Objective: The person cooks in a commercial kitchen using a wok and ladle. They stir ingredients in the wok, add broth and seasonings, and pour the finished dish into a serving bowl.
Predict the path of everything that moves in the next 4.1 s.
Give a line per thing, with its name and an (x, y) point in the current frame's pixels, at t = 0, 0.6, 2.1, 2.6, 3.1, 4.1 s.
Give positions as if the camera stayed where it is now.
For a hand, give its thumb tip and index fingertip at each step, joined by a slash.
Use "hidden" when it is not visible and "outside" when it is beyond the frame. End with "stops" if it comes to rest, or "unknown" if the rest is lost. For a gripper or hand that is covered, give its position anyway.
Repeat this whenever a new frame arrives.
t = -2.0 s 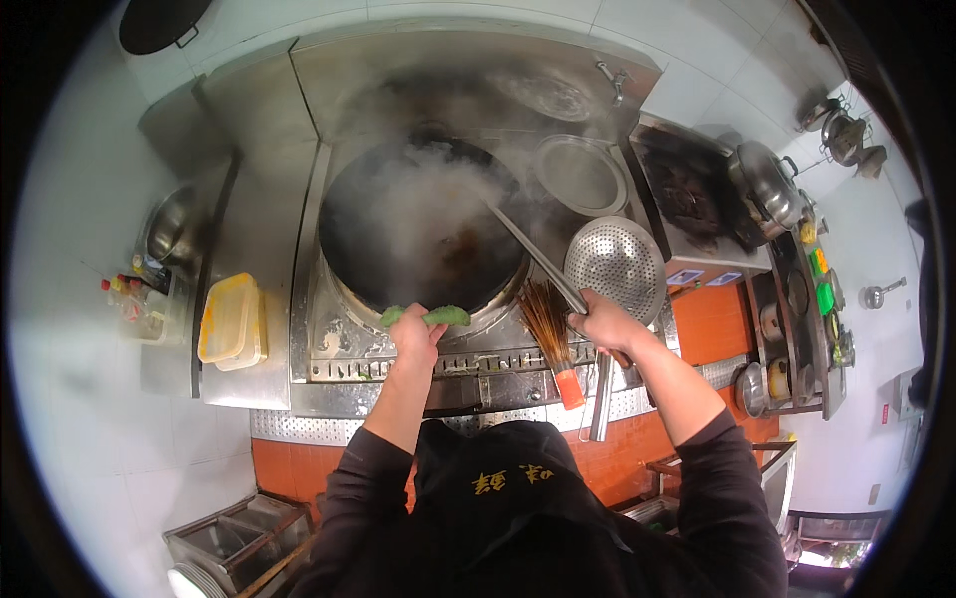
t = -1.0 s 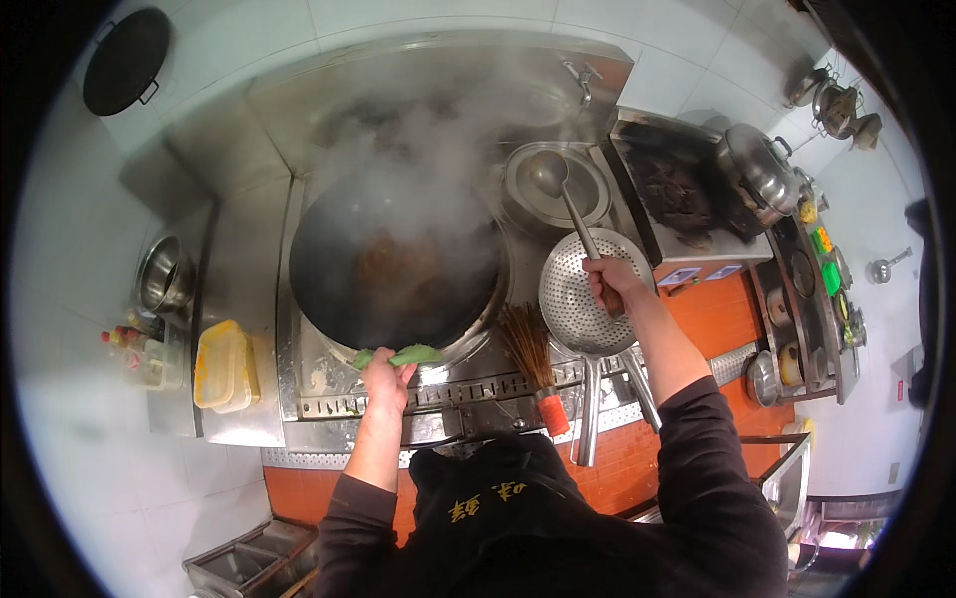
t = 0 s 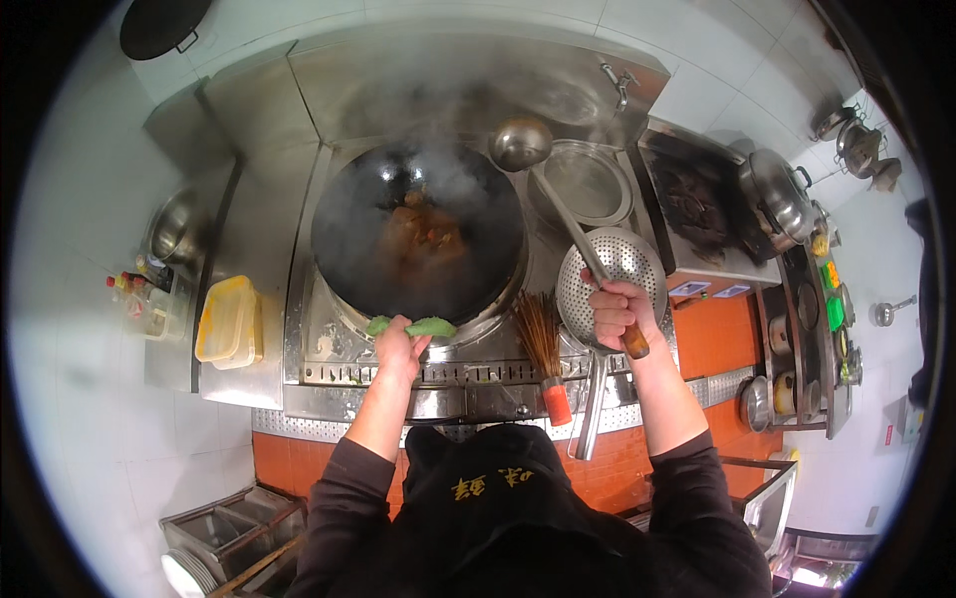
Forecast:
long steel ladle with wooden grip: (574, 229) (530, 273) (524, 278) (494, 267) (481, 274) (479, 275)
green cloth: (412, 326) (398, 330) (380, 326) (379, 325) (382, 328) (393, 327)
large black wok: (417, 235) (407, 235) (396, 234) (394, 237) (395, 238) (402, 239)
right hand: (609, 283)/(590, 273) (581, 336)/(580, 308) (572, 344)/(568, 298) (529, 324)/(532, 283) (512, 323)/(509, 279) (518, 326)/(502, 281)

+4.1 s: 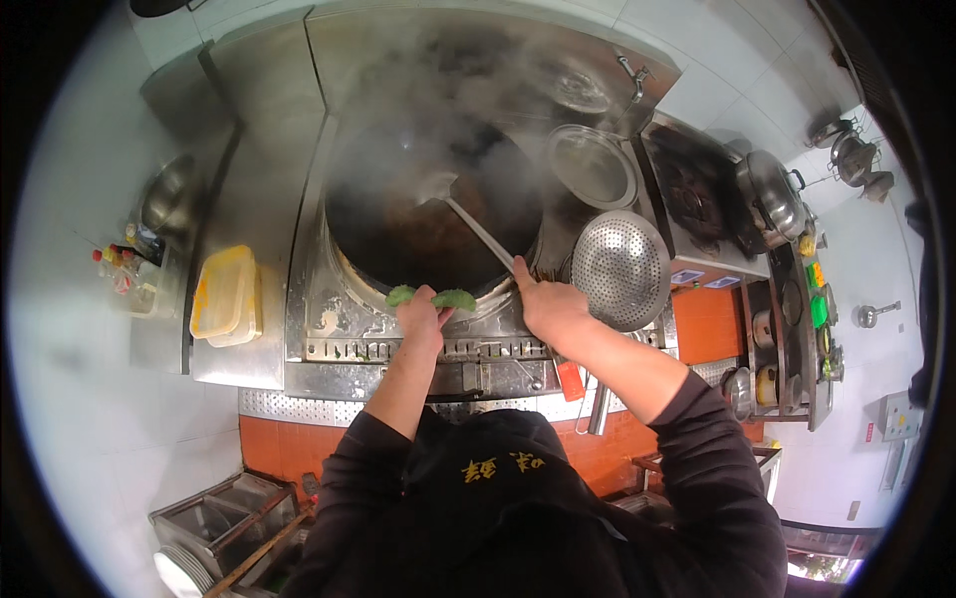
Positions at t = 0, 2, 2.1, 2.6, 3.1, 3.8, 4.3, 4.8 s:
long steel ladle with wooden grip: (497, 251) (477, 383) stops
green cloth: (433, 298) hidden hidden hidden hidden (386, 325) stops
large black wok: (433, 208) (395, 219) stops
left hand: (432, 288)/(428, 290) (420, 402)/(436, 397) (456, 448)/(463, 437) (480, 477)/(482, 471) (475, 493)/(476, 478) (481, 515)/(487, 495) (461, 475)/(465, 462) (451, 491)/(453, 477)
right hand: (538, 303)/(522, 258) (534, 522)/(562, 501) outside/(612, 593) outside outside outside outside outside

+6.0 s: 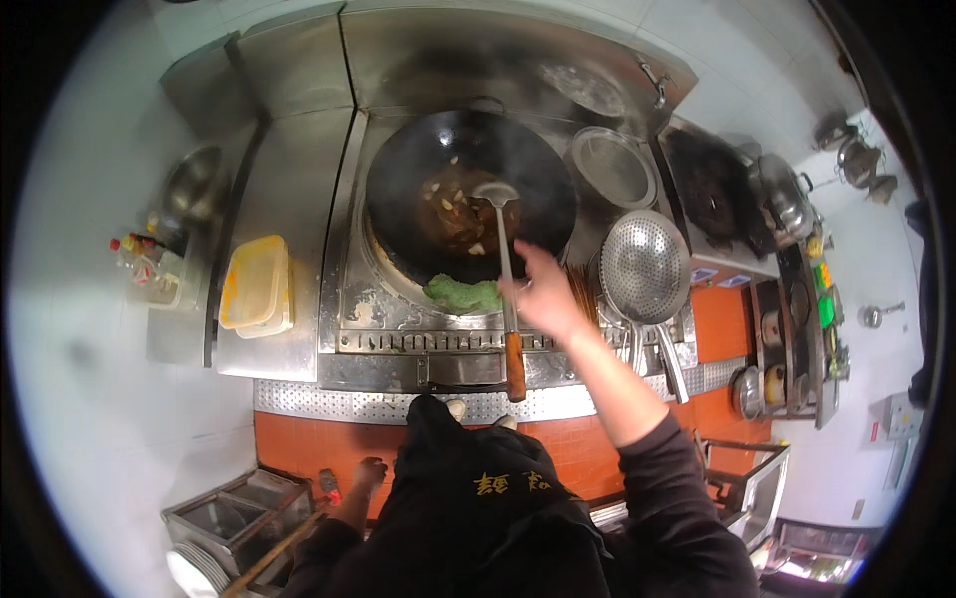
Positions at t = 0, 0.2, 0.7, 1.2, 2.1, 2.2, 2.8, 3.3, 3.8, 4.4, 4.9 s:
long steel ladle with wooden grip: (506, 280) (525, 267) (532, 263) (557, 207) (560, 264) (546, 257) (546, 260) (561, 272) (551, 269) (466, 257) hidden
left hand: (386, 468)/(384, 462) (398, 469)/(395, 462) (402, 478)/(400, 478) (399, 481)/(400, 477) (396, 473)/(394, 469) (396, 461)/(394, 458) (386, 474)/(386, 478) (393, 461)/(393, 458) (385, 459)/(387, 456) (388, 438)/(389, 438) (477, 406)/(474, 403)
right hand: (498, 285)/(520, 234) (542, 354)/(555, 301) (581, 315)/(583, 290) (587, 253)/(586, 241) (596, 317)/(598, 285) (577, 308)/(580, 278) (581, 320)/(583, 282) (591, 326)/(597, 297) (585, 327)/(591, 299) (490, 345)/(506, 301) (584, 458)/(582, 448)

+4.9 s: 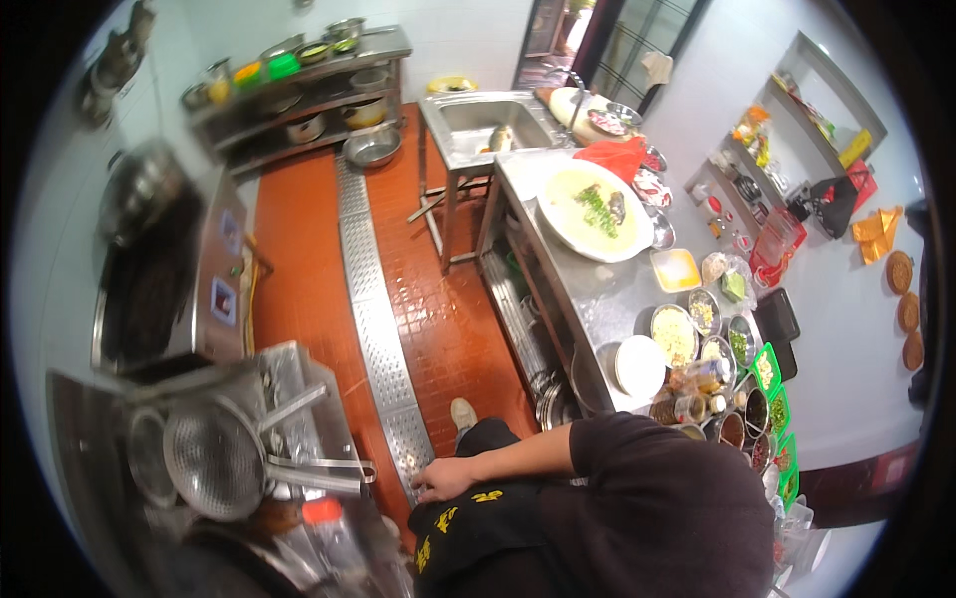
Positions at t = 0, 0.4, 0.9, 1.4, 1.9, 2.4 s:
left hand: (412, 543)/(412, 542) (420, 447)/(413, 442) (363, 291)/(358, 290) (369, 149)/(369, 149) (356, 114)/(355, 120) (416, 67)/(420, 70)
right hand: (421, 503)/(415, 489) (448, 379)/(442, 368) (416, 235)/(419, 237) (403, 160)/(408, 167) (406, 102)/(411, 107) (428, 97)/(431, 107)

